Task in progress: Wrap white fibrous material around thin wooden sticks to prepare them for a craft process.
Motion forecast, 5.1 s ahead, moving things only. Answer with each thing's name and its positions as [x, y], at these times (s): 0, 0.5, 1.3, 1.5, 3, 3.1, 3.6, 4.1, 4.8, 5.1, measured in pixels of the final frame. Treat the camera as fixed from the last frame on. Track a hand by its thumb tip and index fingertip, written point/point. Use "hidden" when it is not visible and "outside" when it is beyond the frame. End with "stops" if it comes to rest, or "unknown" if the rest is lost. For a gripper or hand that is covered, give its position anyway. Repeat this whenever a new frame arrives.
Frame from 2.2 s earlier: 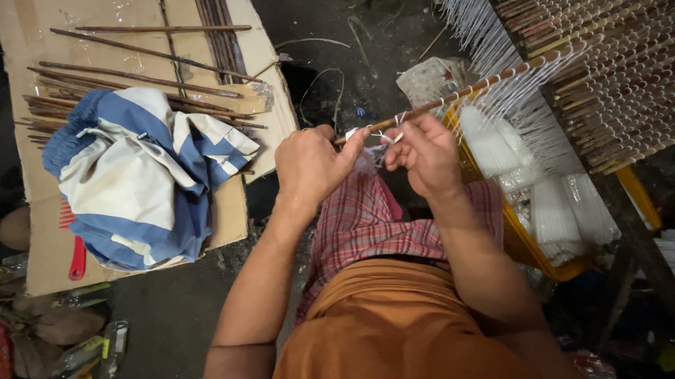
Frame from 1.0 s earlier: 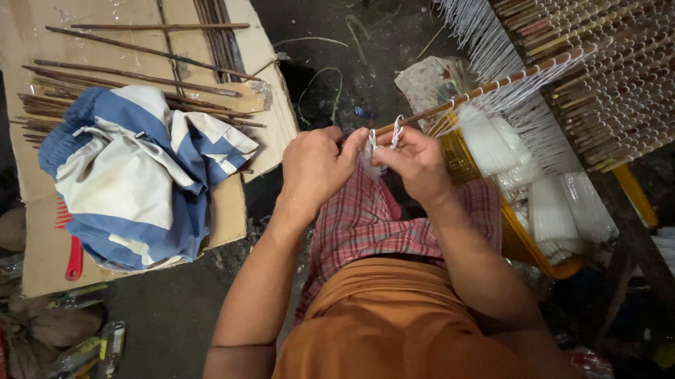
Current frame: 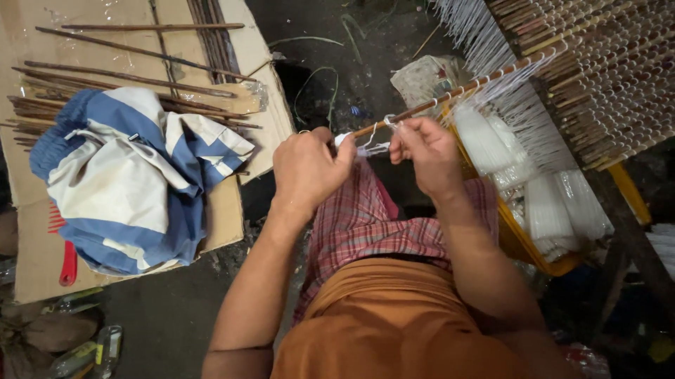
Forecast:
dark brown stick with white strings: [451, 95] [454, 98] [462, 100] [458, 101] [414, 50] [411, 53] [408, 56] [422, 53] [422, 52] [427, 45]
bundle of white strings: [356, 146] [357, 154] [375, 163] [381, 160] [329, 162] [325, 153] [329, 151] [336, 146] [337, 146] [330, 158]
left hand: [352, 143]/[333, 152] [355, 142]/[332, 152] [362, 142]/[339, 155] [361, 142]/[340, 150] [314, 126]/[297, 88] [302, 128]/[304, 105] [313, 143]/[322, 111] [320, 141]/[334, 125] [310, 140]/[323, 124] [311, 137]/[325, 121]
right hand: [402, 128]/[397, 128] [419, 121]/[415, 121] [437, 135]/[438, 146] [443, 130]/[444, 138] [344, 105]/[340, 110] [345, 102]/[340, 107] [336, 126]/[335, 119] [359, 126]/[354, 124] [370, 139]/[368, 137] [389, 180]/[390, 176]

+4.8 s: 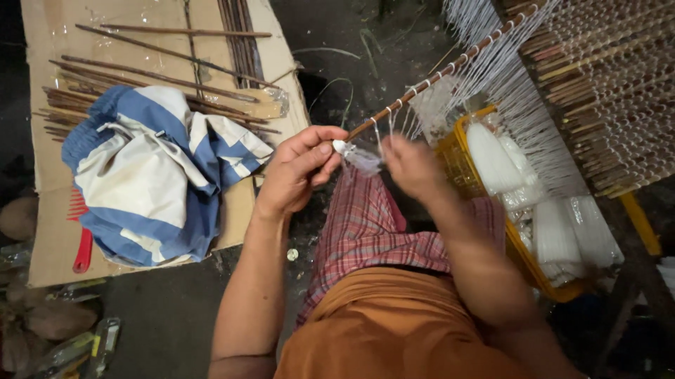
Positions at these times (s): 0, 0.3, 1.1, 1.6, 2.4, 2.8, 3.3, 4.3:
dark brown stick with white strings: [445, 72] [450, 65] [474, 81] [470, 84] [467, 86] [461, 80] [432, 63] [420, 74]
bundle of white strings: [355, 155] [349, 166] [364, 168] [362, 168] [364, 168] [367, 168] [348, 156] [372, 150]
left hand: [330, 148]/[344, 133] [332, 145]/[346, 131] [352, 155]/[365, 142] [350, 155]/[365, 141] [351, 156]/[359, 146] [348, 155]/[357, 143] [338, 140]/[343, 130] [370, 167]/[370, 140]
right hand: [385, 151]/[383, 149] [399, 192]/[401, 188] [372, 154]/[368, 141] [373, 156]/[370, 150] [379, 150]/[376, 150] [386, 148]/[381, 148] [384, 193]/[391, 195] [382, 132]/[383, 134]

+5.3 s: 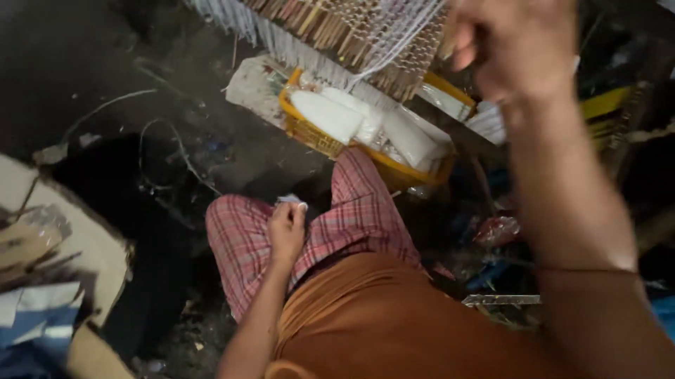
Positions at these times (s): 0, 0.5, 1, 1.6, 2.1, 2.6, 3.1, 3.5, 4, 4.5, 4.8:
dark brown stick with white strings: [451, 21] [470, 16] [480, 14] [454, 23] [372, 20] hidden hidden hidden hidden hidden hidden
bundle of white strings: [292, 203] [302, 201] [303, 204] [299, 204] [273, 228] [251, 247] [265, 245] [277, 235] [210, 227] [173, 188] [171, 195]
light brown stick with yellowish tip: hidden hidden hidden hidden hidden hidden outside outside [274, 140] [322, 186] [318, 190]
left hand: [300, 206]/[300, 212] [299, 201]/[301, 206] [299, 204]/[300, 206] [298, 208]/[300, 210] [269, 231]/[272, 230] [241, 245]/[248, 249] [257, 242]/[263, 241] [271, 232]/[277, 237] [187, 223]/[193, 213] [144, 190]/[171, 188] [143, 197]/[176, 191]
right hand: outside/[455, 29] [545, 5]/[550, 18] [448, 84]/[450, 92] [427, 86]/[429, 90] [376, 67]/[375, 68] [201, 186]/[195, 180] [3, 288]/[1, 282] [39, 242]/[57, 236] [351, 189]/[342, 178] [421, 214]/[415, 209] [415, 213]/[408, 207]

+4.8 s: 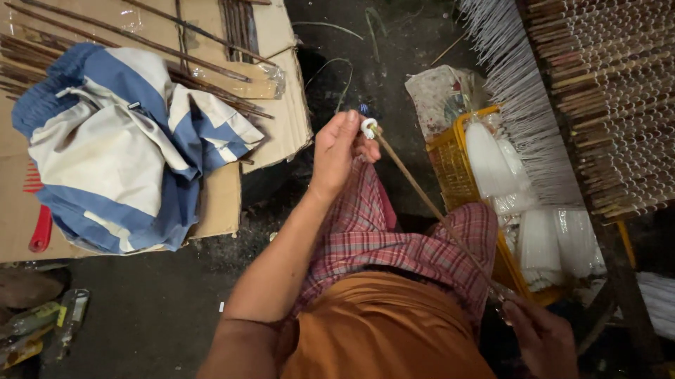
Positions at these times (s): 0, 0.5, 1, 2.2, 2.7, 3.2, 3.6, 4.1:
bundle of white strings: [369, 130] [372, 141] [379, 150] [395, 158] [415, 157] [488, 178] [517, 159] [432, 187]
light brown stick with yellowish tip: [438, 214] [437, 212] [434, 208] [441, 219] [442, 197] [543, 121] [556, 148] [470, 164]
left hand: [355, 115]/[373, 129] [364, 140]/[373, 134] [380, 127]/[383, 125] [388, 148]/[393, 144] [411, 145]/[414, 142] [466, 182]/[468, 171] [417, 191]/[422, 188] [430, 174]/[421, 168]
right hand: [509, 308]/[506, 297] [507, 302]/[506, 294] [492, 284]/[486, 284] [495, 297]/[486, 292] [490, 281]/[486, 281] [477, 190]/[479, 185] [507, 160]/[492, 166] [562, 160]/[545, 160]

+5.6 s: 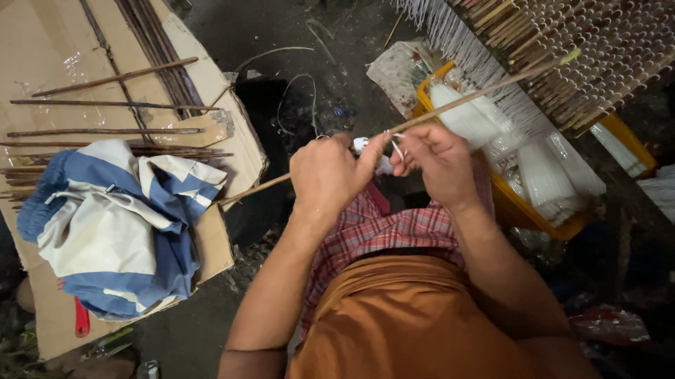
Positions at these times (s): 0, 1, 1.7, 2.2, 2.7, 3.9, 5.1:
light brown stick with yellowish tip: [401, 127] [396, 134] [397, 132] [388, 133] [387, 136] [374, 139] [365, 138]
left hand: [385, 142]/[350, 161] [368, 143]/[354, 167] [371, 141]/[353, 166] [368, 144]/[347, 166] [370, 143]/[346, 168] [369, 151]/[339, 170] [354, 149]/[333, 151]
right hand: [408, 134]/[401, 134] [390, 147]/[386, 145] [383, 151]/[384, 148] [424, 119]/[407, 135] [390, 146]/[391, 147] [429, 125]/[423, 130] [519, 123]/[513, 120]

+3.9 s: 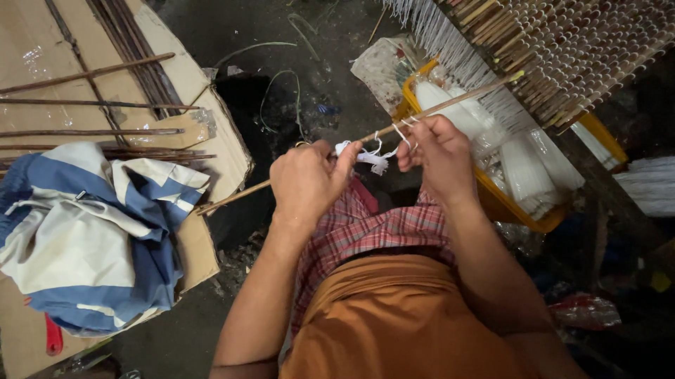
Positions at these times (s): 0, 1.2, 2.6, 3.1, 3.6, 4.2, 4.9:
bundle of white strings: [364, 157] [357, 155] [348, 153] [342, 148] [351, 153] stops
light brown stick with yellowish tip: [364, 140] [354, 139] [356, 121] [385, 111] [382, 116] [384, 120] [378, 118]
left hand: [359, 153]/[328, 172] [343, 150]/[321, 153] [334, 139]/[308, 151] [337, 136]/[314, 161] [343, 144]/[315, 165] stops
right hand: [418, 125]/[412, 130] [505, 123]/[500, 120] [379, 101]/[378, 108] [358, 138]/[353, 134] [369, 129]/[363, 129] [368, 133]/[362, 136] [378, 125]/[379, 126]

